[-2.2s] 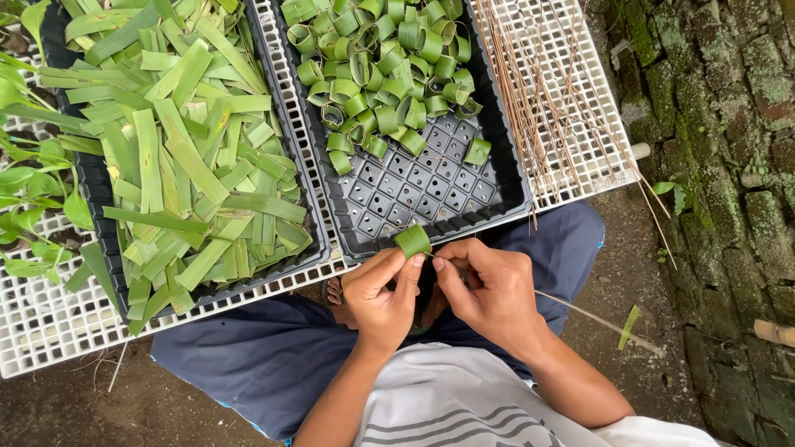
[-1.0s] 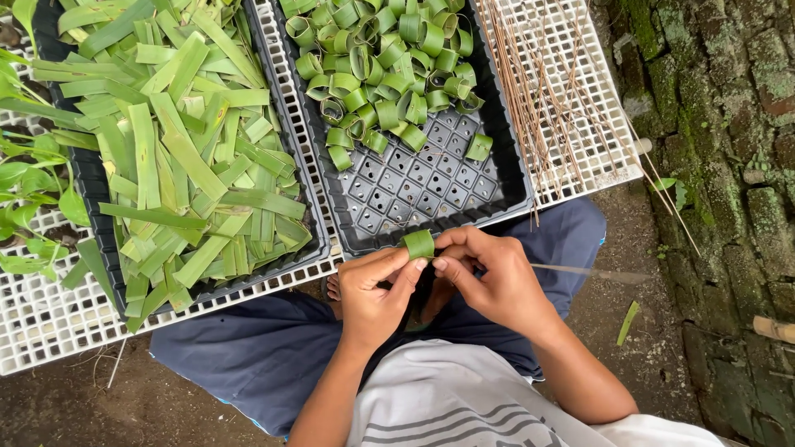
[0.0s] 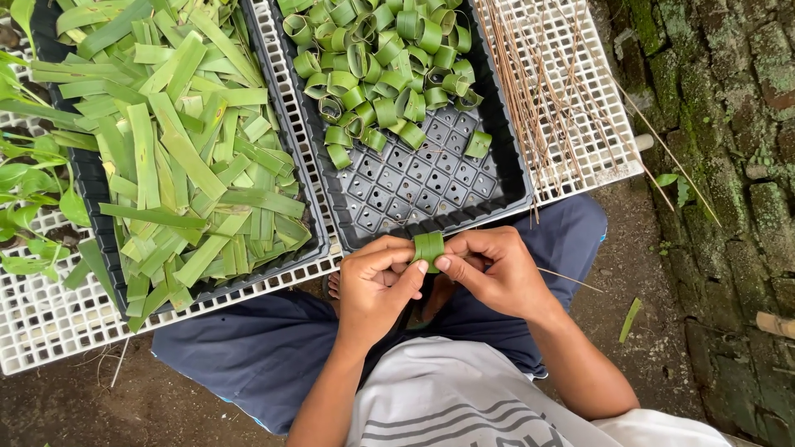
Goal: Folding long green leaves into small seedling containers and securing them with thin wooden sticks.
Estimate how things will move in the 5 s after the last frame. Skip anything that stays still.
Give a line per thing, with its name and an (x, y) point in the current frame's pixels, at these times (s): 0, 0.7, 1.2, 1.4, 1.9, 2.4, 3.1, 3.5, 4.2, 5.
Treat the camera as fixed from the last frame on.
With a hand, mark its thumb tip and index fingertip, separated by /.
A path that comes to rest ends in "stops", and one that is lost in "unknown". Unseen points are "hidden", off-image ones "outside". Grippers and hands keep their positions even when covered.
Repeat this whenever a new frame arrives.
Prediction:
rolled green leaf ring: (429, 248) (433, 263) (427, 249) (428, 247) (422, 246) (425, 253) (428, 252) (432, 258) (434, 267) (428, 275)
thin wooden stick: (540, 269) (539, 268) (541, 265) (542, 267) (555, 264) (543, 278) (544, 274) (538, 266) (539, 265) (532, 254)
left hand: (427, 263)/(429, 255) (427, 273)/(436, 268) (420, 261)/(430, 258) (419, 259)/(431, 257) (411, 259)/(423, 255) (419, 262)/(428, 263) (428, 261)/(433, 262) (426, 267)/(429, 267) (432, 277)/(434, 279) (429, 284)/(430, 283)

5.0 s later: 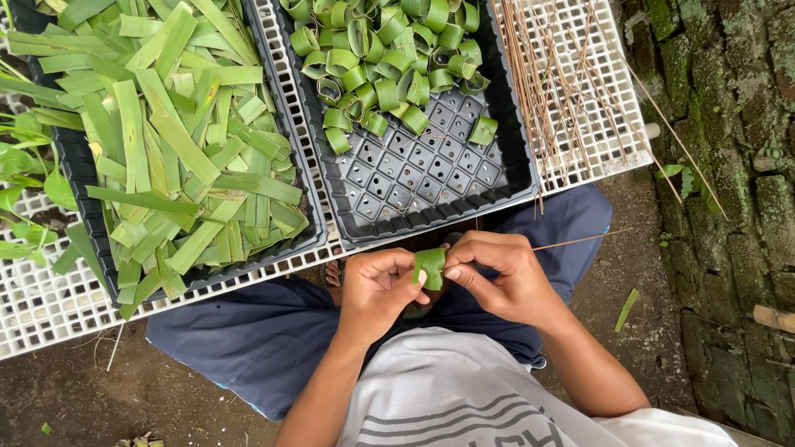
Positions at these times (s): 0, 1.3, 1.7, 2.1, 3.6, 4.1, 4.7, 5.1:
rolled green leaf ring: (430, 267) (432, 261) (433, 257) (427, 247) (427, 248) (372, 133) hidden hidden
thin wooden stick: (539, 248) (545, 253) (541, 239) (551, 241) (538, 272) (553, 295) (555, 321) (551, 303)
left hand: (430, 276)/(431, 275) (426, 270)/(425, 274) (423, 260)/(424, 275) (431, 254)/(436, 256) (430, 259)/(431, 261) (370, 157)/(375, 158) (200, 139)/(177, 172) (139, 155)/(124, 130)
right hand: (444, 262)/(441, 276) (446, 264)/(444, 268) (445, 258)/(442, 264) (444, 253)/(442, 256) (452, 250)/(446, 264) (470, 237)/(462, 251) (453, 253)/(442, 231) (455, 260)/(440, 251)

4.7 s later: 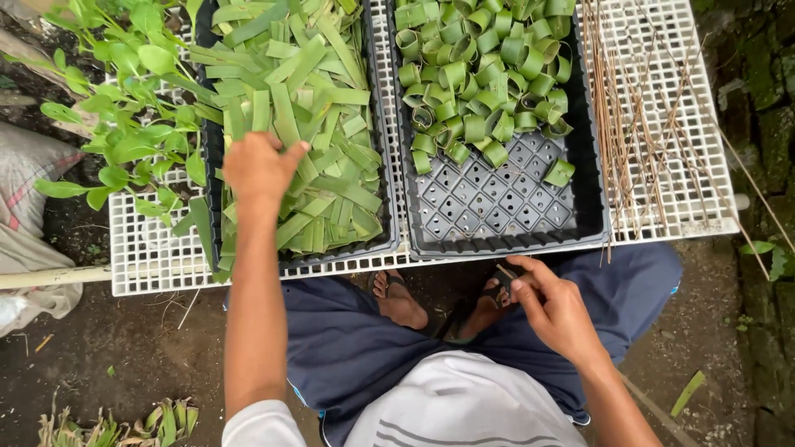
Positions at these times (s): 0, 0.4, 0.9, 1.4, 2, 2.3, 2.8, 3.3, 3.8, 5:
thin wooden stick: (615, 370) (612, 352) (604, 349) (612, 350) (610, 349) (610, 348) (609, 349) (592, 352) (538, 351) (575, 374)
green leaf strip: hidden hidden hidden hidden hidden hidden (296, 143) (329, 160) (439, 239) (491, 262)
yellowish leaf strip: hidden hidden hidden hidden hidden hidden (314, 191) (382, 225) stops
left hand: (309, 146)/(287, 169) (262, 152)/(255, 130) (260, 156)/(263, 140) (349, 204)/(335, 142) (284, 150)/(295, 145) (301, 212)/(312, 198) (257, 144)/(263, 136) (284, 152)/(289, 131) (414, 203)/(421, 156) (483, 231)/(493, 206)
right hand: (516, 284)/(508, 261) (516, 291)/(502, 280) (503, 290)/(489, 282) (502, 295)/(487, 289) (502, 294)/(490, 293) (505, 295)/(491, 292) (502, 295)/(490, 292) (495, 298)/(495, 294) (472, 272)/(475, 265) (523, 287)/(510, 284)

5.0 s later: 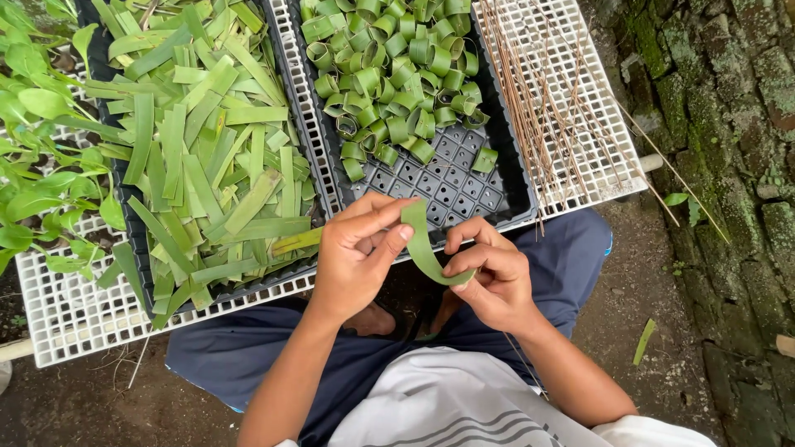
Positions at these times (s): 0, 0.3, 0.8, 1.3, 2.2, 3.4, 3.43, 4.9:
thin wooden stick: (513, 346) (493, 339) (481, 328) (485, 324) (503, 334) (517, 325) (518, 325) (532, 266)
green leaf strip: (422, 255) (422, 237) (433, 245) (432, 255) (423, 244) (431, 240) (431, 240) (415, 239)
left hand: (409, 226)/(415, 200) (410, 225)/(410, 205) (419, 232)/(432, 238) (410, 248)/(435, 252) (423, 250)/(426, 249) (444, 257)/(443, 233) (441, 254)/(441, 233) (426, 249)/(423, 233)
right hand: (454, 273)/(444, 273) (442, 258)/(444, 270) (434, 248)/(446, 264) (438, 249)/(432, 262) (431, 255)/(429, 254) (433, 256)/(433, 250) (432, 255)/(432, 249) (443, 253)/(443, 261)

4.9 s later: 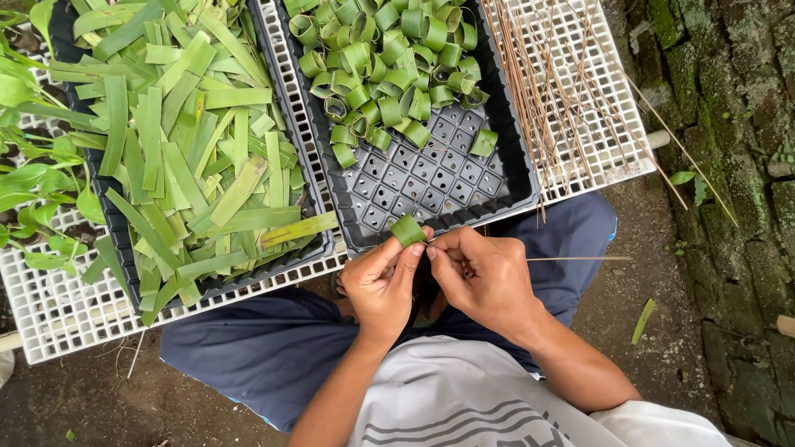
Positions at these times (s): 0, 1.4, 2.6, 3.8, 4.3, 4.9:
thin wooden stick: (532, 260) (522, 280) (540, 264) (547, 256) (545, 257) (543, 249)
green leaf strip: (407, 231) (410, 246) (422, 235) (440, 230) (439, 248) (433, 251)
left hand: (420, 242)/(416, 225) (418, 248)/(421, 241) (415, 254)/(419, 229) (429, 241)/(433, 237) (429, 254)/(432, 259) (422, 253)/(426, 263)
right hand: (438, 246)/(437, 255) (432, 254)/(429, 263) (434, 247)/(428, 240) (445, 240)/(444, 250) (441, 255)/(442, 269) (443, 255)/(445, 263)

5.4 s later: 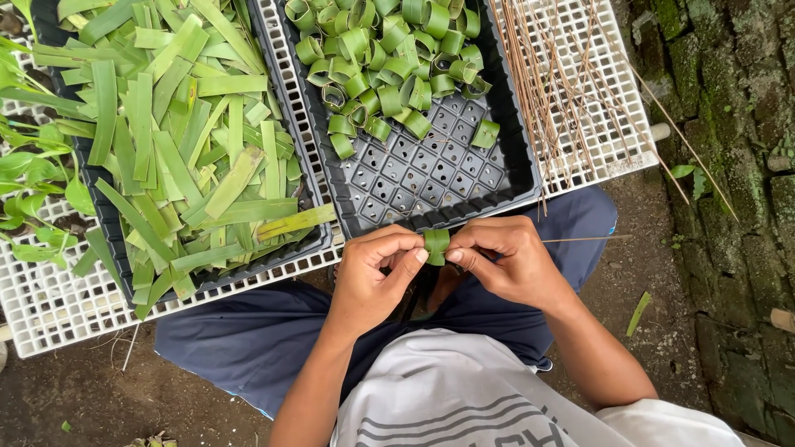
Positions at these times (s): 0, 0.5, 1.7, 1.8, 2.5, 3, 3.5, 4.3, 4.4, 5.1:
thin wooden stick: (544, 241) (558, 236) (619, 317) (565, 269) (592, 329) (576, 302) stops
green leaf strip: (436, 245) (431, 239) (436, 239) (422, 234) hidden hidden hidden hidden hidden hidden
yellowish leaf strip: (296, 221) (296, 221) (296, 221) (296, 221) (296, 221) (296, 221) (296, 221) (302, 185) hidden hidden
bunch of green leaf strips: hidden hidden hidden hidden (154, 209) (154, 209) (154, 209) (137, 153) (175, 164) (175, 145)
left hand: (421, 245)/(431, 254) (427, 245)/(428, 249) (440, 252)/(439, 261) (420, 245)/(421, 254) (205, 128)/(207, 106) (229, 195)/(234, 192) (276, 237)/(244, 192) (136, 154)/(121, 158) (144, 167)/(127, 160) (222, 212)/(234, 196)
right hand: (447, 246)/(447, 261) (448, 245)/(444, 249) (450, 244)/(447, 247) (460, 240)/(456, 239) (496, 238)/(480, 229) (473, 250)/(460, 241) (475, 255)/(463, 248) (471, 259)/(459, 254) stops

